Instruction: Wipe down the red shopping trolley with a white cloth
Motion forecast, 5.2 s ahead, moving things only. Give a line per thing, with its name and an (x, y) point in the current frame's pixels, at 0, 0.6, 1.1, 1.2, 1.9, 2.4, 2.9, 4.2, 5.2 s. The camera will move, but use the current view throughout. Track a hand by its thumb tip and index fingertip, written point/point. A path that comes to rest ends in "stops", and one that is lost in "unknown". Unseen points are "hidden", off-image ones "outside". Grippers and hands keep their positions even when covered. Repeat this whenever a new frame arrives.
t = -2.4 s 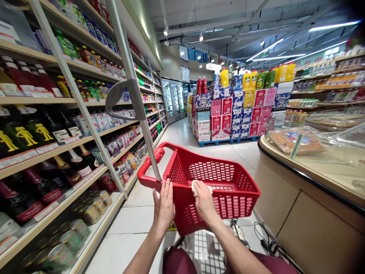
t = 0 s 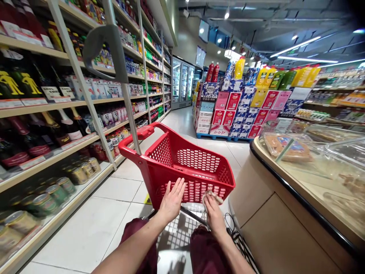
white cloth: (213, 197) (198, 177) (180, 190) (177, 182) (156, 179) (148, 162) (160, 178) (162, 167) (195, 177)
left hand: (179, 198)/(185, 183) (166, 200)/(171, 183) (156, 200)/(161, 183) (153, 200)/(158, 183) (136, 197)/(139, 179) (124, 196)/(128, 177) (137, 193)/(142, 175) (152, 188)/(152, 183) (175, 198)/(182, 188)
right hand: (212, 204)/(205, 193) (195, 196)/(188, 187) (178, 197)/(170, 189) (175, 195)/(167, 187) (154, 191)/(145, 184) (144, 184)/(136, 177) (160, 189)/(152, 179) (164, 183)/(157, 175) (197, 196)/(189, 185)

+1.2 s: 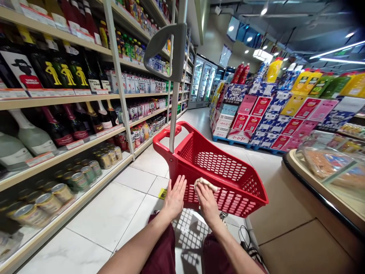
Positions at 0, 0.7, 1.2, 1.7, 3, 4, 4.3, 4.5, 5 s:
white cloth: (206, 183) (186, 177) (180, 160) (191, 177) (193, 166) (226, 182) (236, 186) (238, 199) (260, 198)
left hand: (181, 197)/(186, 181) (164, 191)/(169, 174) (154, 188)/(158, 170) (167, 188)/(174, 171) (181, 185)/(181, 181) (204, 199)/(211, 191) (211, 204)/(219, 194) (218, 207)/(226, 198) (226, 214)/(234, 203)
right hand: (202, 197)/(195, 187) (182, 188)/(175, 180) (174, 180)/(167, 171) (190, 188)/(183, 177) (194, 182)/(188, 174) (227, 203)/(220, 190) (236, 208)/(228, 194) (241, 212)/(233, 198) (258, 219)/(255, 203)

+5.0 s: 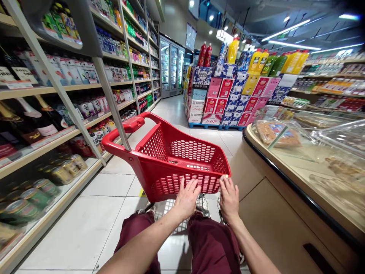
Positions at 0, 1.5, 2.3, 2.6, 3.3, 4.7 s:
white cloth: (225, 177) (182, 185) (158, 167) (148, 170) (129, 174) (189, 165)
left hand: (195, 202)/(202, 189) (162, 193)/(166, 177) (136, 193)/(139, 175) (131, 193)/(132, 175) (118, 192)/(115, 173) (165, 177)/(166, 161)
right hand: (224, 196)/(220, 183) (185, 193)/(176, 184) (162, 187)/(155, 178) (154, 187)/(145, 180) (133, 189)/(125, 184) (193, 177)/(187, 166)

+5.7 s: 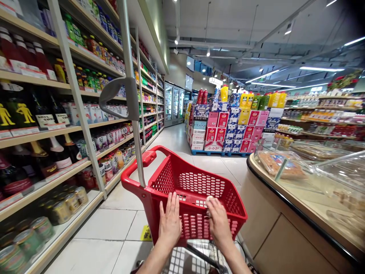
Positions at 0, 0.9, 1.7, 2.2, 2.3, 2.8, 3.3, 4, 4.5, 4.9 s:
white cloth: (209, 200) (204, 200) (206, 201) (194, 199) (193, 198) (205, 200) (211, 202) (195, 201) (140, 183) (134, 169)
left hand: (178, 215)/(178, 196) (178, 217)/(180, 196) (181, 218)/(181, 198) (178, 216)/(178, 196) (177, 216)/(178, 196) (183, 219)/(184, 198) (180, 217)/(181, 197) (165, 215)/(169, 197) (125, 198)/(130, 180) (119, 188)/(115, 168)
right hand: (216, 215)/(207, 202) (212, 217)/(203, 202) (209, 216)/(203, 200) (198, 214)/(192, 198) (199, 213)/(191, 199) (213, 215)/(204, 201) (216, 216)/(208, 201) (199, 212)/(194, 198) (143, 196)/(133, 184) (141, 184)/(127, 179)

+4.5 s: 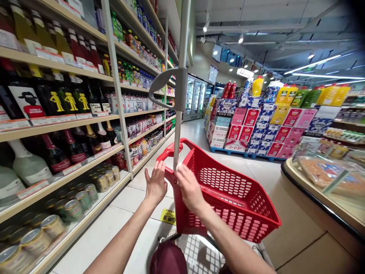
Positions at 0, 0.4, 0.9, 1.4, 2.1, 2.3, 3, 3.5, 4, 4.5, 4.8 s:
white cloth: (179, 167) (172, 155) (172, 158) (172, 164) (169, 179) (174, 191) (182, 176) (204, 183) (228, 193) (256, 205) (276, 217)
left hand: (162, 179)/(166, 164) (158, 169)/(157, 151) (161, 167)/(160, 149) (164, 169)/(160, 154) (164, 182)/(160, 168) (164, 184)/(160, 170) (165, 197)/(166, 181) (186, 196)/(187, 179) (206, 205)/(209, 188) (226, 215)/(227, 197) (219, 208)/(220, 192)
right hand: (181, 179)/(174, 168) (178, 169)/(167, 162) (179, 170)/(168, 164) (178, 174)/(167, 168) (174, 193)/(166, 186) (178, 206)/(172, 200) (183, 195)/(176, 185) (208, 197)/(202, 182) (233, 209)/(225, 193) (261, 222)/(252, 205) (278, 227)/(271, 211)

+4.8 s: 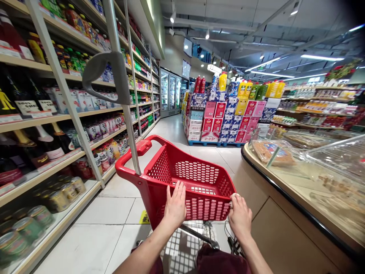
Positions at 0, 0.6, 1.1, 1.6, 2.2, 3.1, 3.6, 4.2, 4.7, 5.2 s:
white cloth: (233, 199) (200, 190) (195, 193) (187, 190) (157, 182) (123, 122) (122, 127) (129, 164) (138, 184) (152, 188)
left hand: (185, 203)/(186, 187) (176, 203)/(177, 186) (168, 201)/(169, 183) (157, 199)/(158, 181) (139, 197)/(139, 179) (120, 185)/(110, 166) (118, 184)/(109, 164) (118, 193)/(111, 176) (124, 211)/(125, 191) (138, 211)/(141, 192)
right hand: (234, 207)/(229, 194) (205, 203)/(198, 190) (201, 201)/(193, 187) (193, 200)/(186, 186) (161, 197)/(153, 183) (132, 146)/(116, 137) (134, 148)/(117, 140) (133, 179)/(123, 172) (140, 204)/(134, 197) (154, 206)/(147, 199)

